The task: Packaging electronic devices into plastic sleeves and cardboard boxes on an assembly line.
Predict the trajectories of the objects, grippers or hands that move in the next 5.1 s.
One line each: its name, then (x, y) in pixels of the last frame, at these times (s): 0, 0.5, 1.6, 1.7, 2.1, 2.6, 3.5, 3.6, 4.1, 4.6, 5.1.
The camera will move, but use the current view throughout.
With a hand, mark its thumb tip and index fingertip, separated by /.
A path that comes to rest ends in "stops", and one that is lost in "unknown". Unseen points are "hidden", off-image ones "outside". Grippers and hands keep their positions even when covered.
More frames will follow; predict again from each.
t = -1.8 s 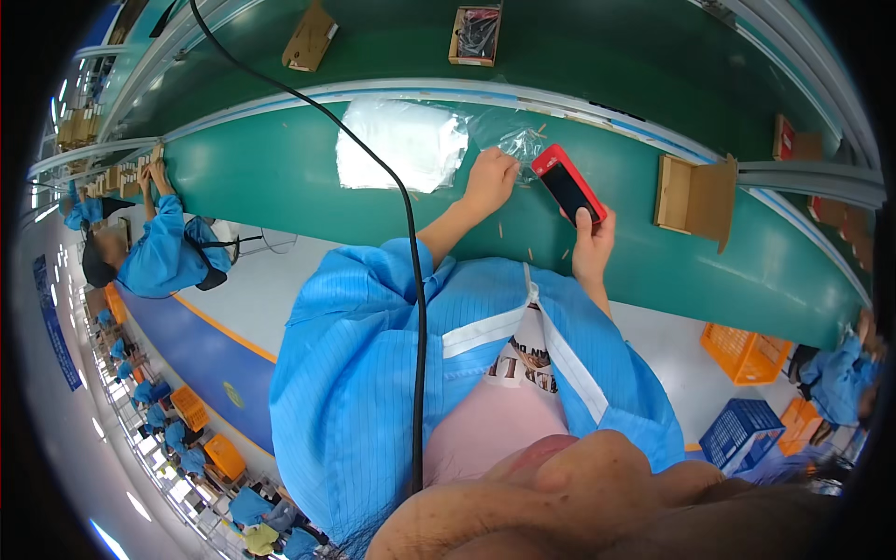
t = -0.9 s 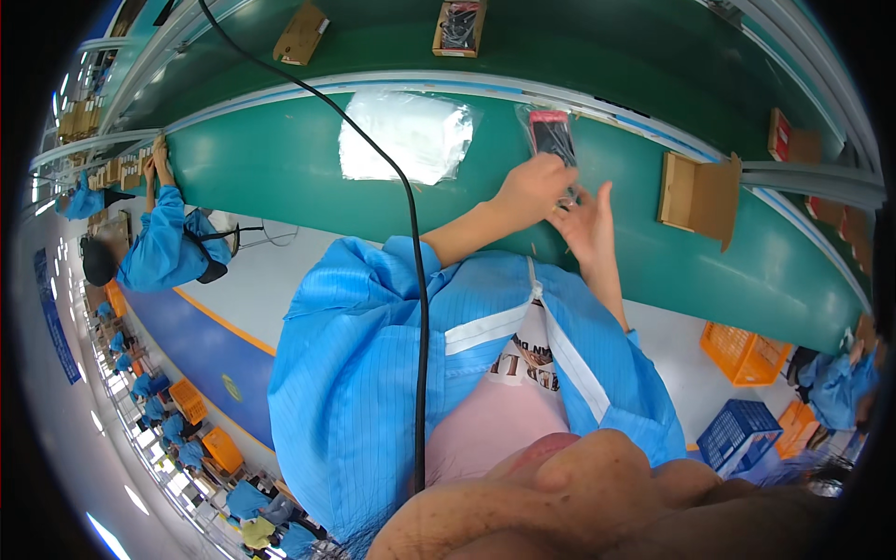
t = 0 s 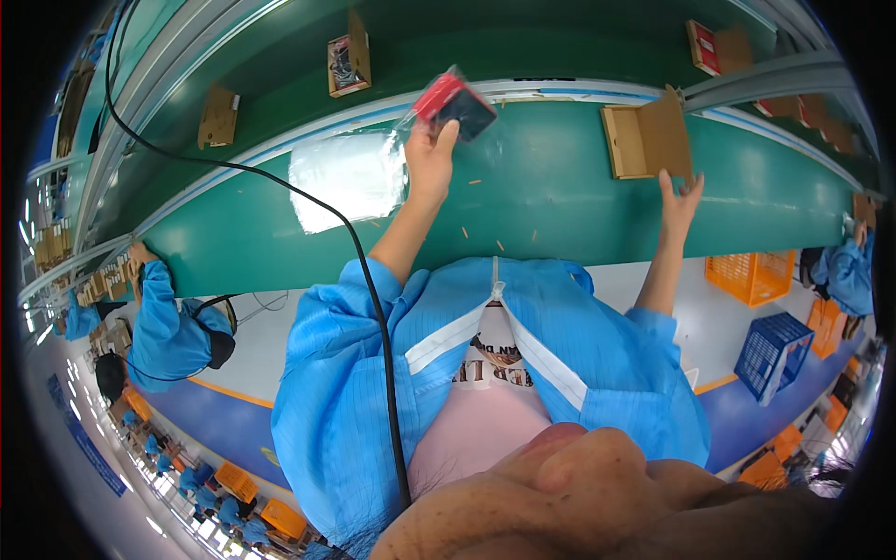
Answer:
red handheld device: (455, 108) (520, 139) (387, 45) stops
red handheld device: hidden hidden hidden hidden hidden hidden (560, 143) (560, 143) (562, 149) (507, 170) (479, 160)
brown cardboard box: (647, 140) (524, 139) (389, 46) stops
brown cardboard box: (717, 49) (717, 49) (717, 49) (717, 49) (686, 44) (630, 67) (645, 138) stops
clear plastic sleeve: (452, 106) (516, 136) (387, 45) stops
clear plastic sleeve: hidden hidden hidden hidden hidden hidden (372, 154) (411, 152) (450, 139) (438, 135) (438, 139)
left hand: (458, 123)/(454, 114) (508, 158)/(504, 140) (480, 154)/(476, 130) (478, 154)/(475, 131) (481, 159)/(475, 134) (480, 154)/(476, 131) (446, 172)/(420, 149) (474, 188)/(450, 159) (487, 173)/(486, 166) (468, 154)/(470, 152) (486, 177)/(490, 166)
right hand: (665, 171)/(680, 167) (543, 162)/(545, 154) (583, 55)/(595, 47) (596, 54)/(609, 50) (681, 59)/(701, 79) (657, 95)/(656, 96) (681, 194)/(704, 196) (669, 189)/(691, 186) (551, 132)/(571, 104) (523, 188)/(528, 181) (517, 178)/(510, 183)

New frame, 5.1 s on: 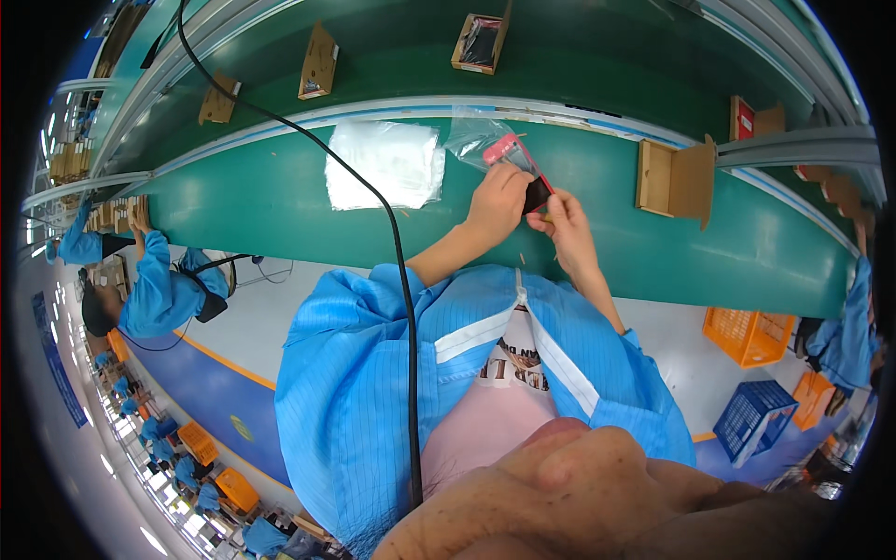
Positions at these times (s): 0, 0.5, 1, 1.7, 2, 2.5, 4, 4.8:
red handheld device: (519, 172) (546, 190) (559, 167) (599, 140) (579, 152) (569, 151) (488, 45) (488, 45)
brown cardboard box: (675, 179) (675, 179) (675, 179) (624, 164) (579, 156) (577, 150) (487, 45) (487, 45)
brown cardboard box: (755, 120) (755, 120) (755, 120) (755, 120) (755, 120) (755, 120) (611, 144) (674, 176)
clear plastic sleeve: (484, 144) (547, 184) (570, 170) (651, 142) (606, 149) (586, 144) (488, 45) (488, 45)
left hand: (523, 190)/(530, 179) (561, 236)/(567, 227) (527, 167)/(536, 177) (562, 152)/(572, 129) (555, 174)/(555, 154) (546, 167)/(553, 141) (522, 156)/(517, 131) (487, 174)/(460, 150)
right hand: (552, 197)/(543, 200) (589, 191)/(547, 189) (574, 189)/(559, 191) (633, 185)/(630, 196) (583, 185)/(585, 180) (574, 178)/(578, 171) (647, 168)/(648, 144) (698, 248)/(715, 250)

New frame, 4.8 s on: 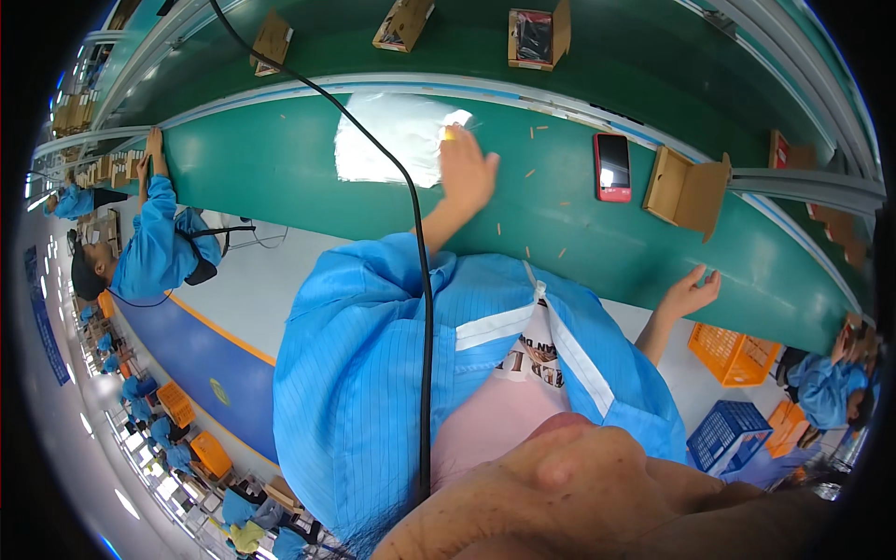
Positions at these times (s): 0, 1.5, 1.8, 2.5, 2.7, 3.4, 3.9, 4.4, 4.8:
red handheld device: (612, 167) (613, 201) (619, 203) (593, 194) (574, 181) (583, 175) (571, 174) (618, 142) (574, 157)
brown cardboard box: (686, 192) (686, 192) (686, 192) (686, 192) (686, 192) (686, 192) (686, 192) (615, 174) (588, 157)
clear plastic sleeve: (434, 126) (534, 140) (538, 140) (525, 136) (518, 137) (581, 164) (571, 170) (619, 142) (575, 157)
left hand: (500, 162)/(475, 134) (548, 180)/(547, 174) (560, 180)/(557, 173) (553, 159)/(553, 156) (543, 158)/(543, 156) (589, 216)/(596, 208) (560, 167)/(559, 169) (584, 144)/(603, 127) (566, 164)/(553, 156)
right hand: (700, 262)/(715, 267) (626, 219)/(622, 221) (631, 221)/(627, 224) (590, 214)/(596, 220) (579, 204)/(581, 209) (619, 204)/(598, 197) (584, 217)/(585, 206) (630, 190)/(631, 192) (591, 185)/(594, 183)

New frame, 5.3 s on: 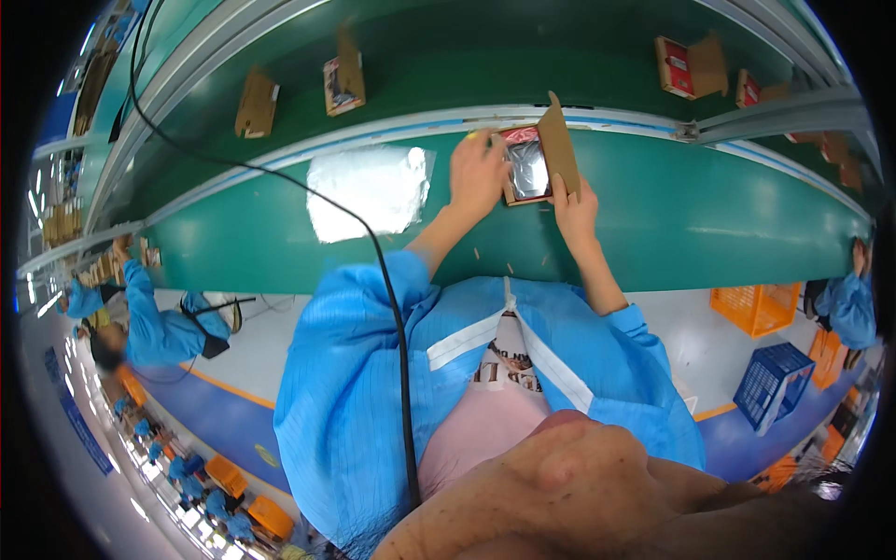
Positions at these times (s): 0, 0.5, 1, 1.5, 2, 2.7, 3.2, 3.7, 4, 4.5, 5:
red handheld device: (526, 165) (486, 56) stops
red handheld device: hidden hidden hidden hidden (587, 170) (587, 170) (587, 170) (585, 178) (565, 192) (522, 201) (532, 194)
brown cardboard box: (540, 160) (489, 54) stops
brown cardboard box: (690, 67) (690, 67) (658, 60) (583, 172) (667, 178) (644, 128) (676, 155) stops
clear plastic sleeve: (526, 165) (486, 56) stops
clear plastic sleeve: hidden hidden hidden hidden (395, 170) (465, 171) (463, 173) (467, 173) (468, 172) (458, 167) (522, 190)
left hand: (506, 167)/(501, 141) (496, 161)/(484, 136) (500, 164)/(492, 139) (498, 163)/(495, 139) (455, 183)/(426, 159) (503, 208)/(498, 201) (494, 206)/(491, 200) (498, 200)/(496, 198) (494, 196)/(494, 194) (491, 187)/(492, 181) (552, 254)/(563, 246)
right hand: (557, 176)/(558, 174) (614, 77)/(637, 83) (666, 84)/(672, 97) (615, 197)/(614, 175) (684, 218)/(696, 216) (630, 129)/(666, 125) (708, 183)/(733, 194) (572, 161)/(591, 129) (585, 190)/(585, 198) (530, 223)/(539, 227) (568, 195)/(538, 195)

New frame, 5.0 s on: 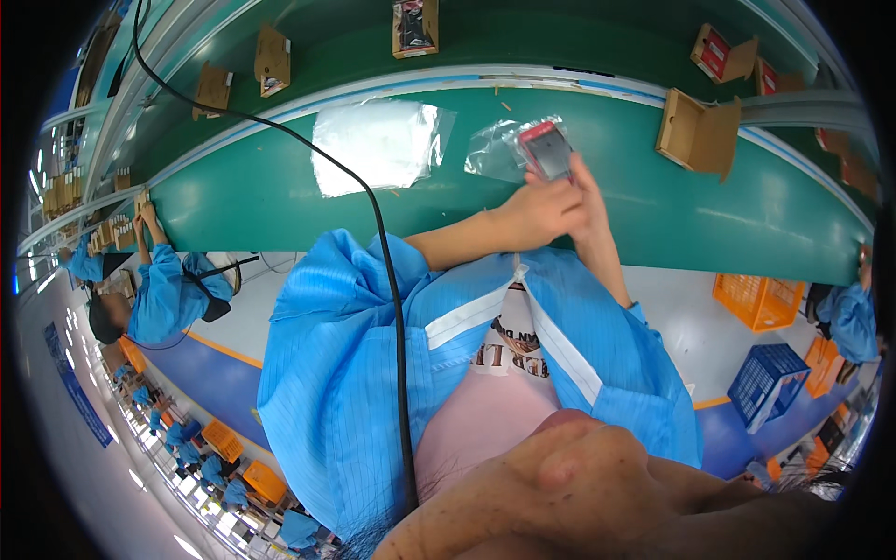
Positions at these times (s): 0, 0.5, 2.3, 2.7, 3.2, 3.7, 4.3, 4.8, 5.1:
red handheld device: (549, 154) (556, 145) (559, 105) (544, 100) (518, 8) stops
brown cardboard box: (699, 133) (699, 133) (569, 89) (559, 85) (509, 23) stops
brown cardboard box: (722, 55) (722, 55) (722, 55) (722, 55) (722, 55) (650, 33) (636, 131) (691, 166) (691, 166)
clear plastic sleeve: (539, 147) (562, 149) (563, 102) (545, 98) (518, 8) stops
clear plastic sleeve: hidden hidden (514, 197) (514, 197) (505, 186) (511, 166) (506, 158) (503, 143) (507, 149)
left hand: (566, 216)/(578, 209) (539, 128)/(547, 134) (547, 131)/(541, 116) (530, 120)/(537, 95) (515, 187)/(511, 174) (527, 165)/(523, 149) (543, 198)/(537, 187) (536, 171)/(543, 166) (535, 182)/(533, 176)
right hand: (585, 160)/(554, 158) (563, 174)/(552, 162) (573, 130)/(575, 131) (564, 133)/(567, 133) (586, 46)/(604, 38) (671, 62)/(678, 57) (654, 170)/(653, 142) (628, 207)/(634, 218) (580, 134)/(599, 92)

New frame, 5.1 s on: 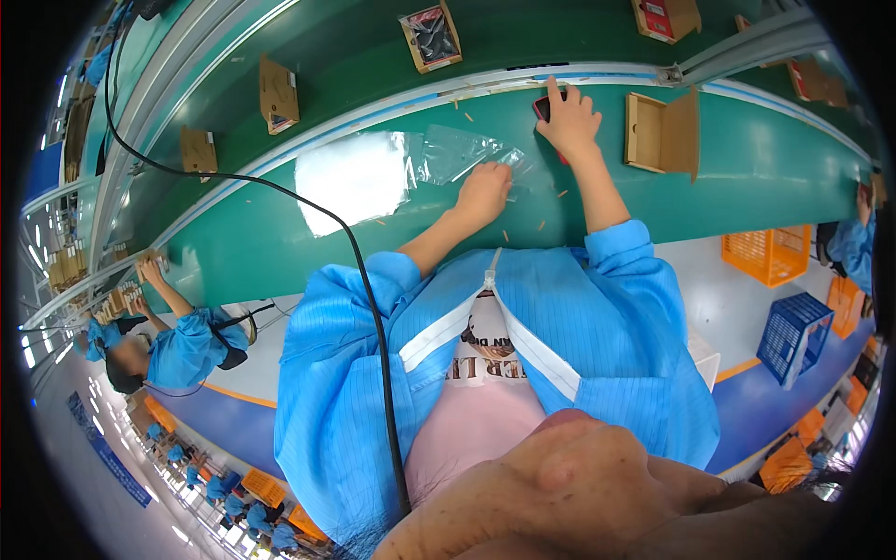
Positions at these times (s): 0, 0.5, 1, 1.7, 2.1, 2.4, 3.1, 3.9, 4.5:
red handheld device: (552, 120) (570, 163) (522, 183) (520, 180) (519, 170) (507, 161) (513, 131) (483, 83) (447, 31)
brown cardboard box: (662, 133) (662, 133) (662, 133) (662, 133) (662, 133) (662, 133) (511, 115) (489, 80) (449, 32)
brown cardboard box: (665, 18) (665, 18) (665, 18) (665, 18) (665, 18) (665, 18) (665, 18) (665, 18) (566, 0)
clear plastic sleeve: (476, 158) (469, 161) (466, 163) (516, 178) (508, 170) (500, 159) (509, 123) (483, 83) (447, 31)
left hand: (509, 184)/(507, 179) (502, 181)/(499, 182) (507, 197)/(509, 191) (544, 227)/(550, 219) (541, 239)/(546, 234) (495, 158)/(508, 164) (502, 141)/(501, 121) (458, 138)/(446, 112) (489, 152)/(489, 127)
right hand: (543, 127)/(552, 81) (589, 177)/(589, 177) (534, 208)/(541, 210) (587, 175)/(545, 182) (532, 195)/(518, 197) (528, 203)/(518, 200) (532, 145)/(532, 140) (508, 88)/(512, 78) (581, 22)/(600, 18)

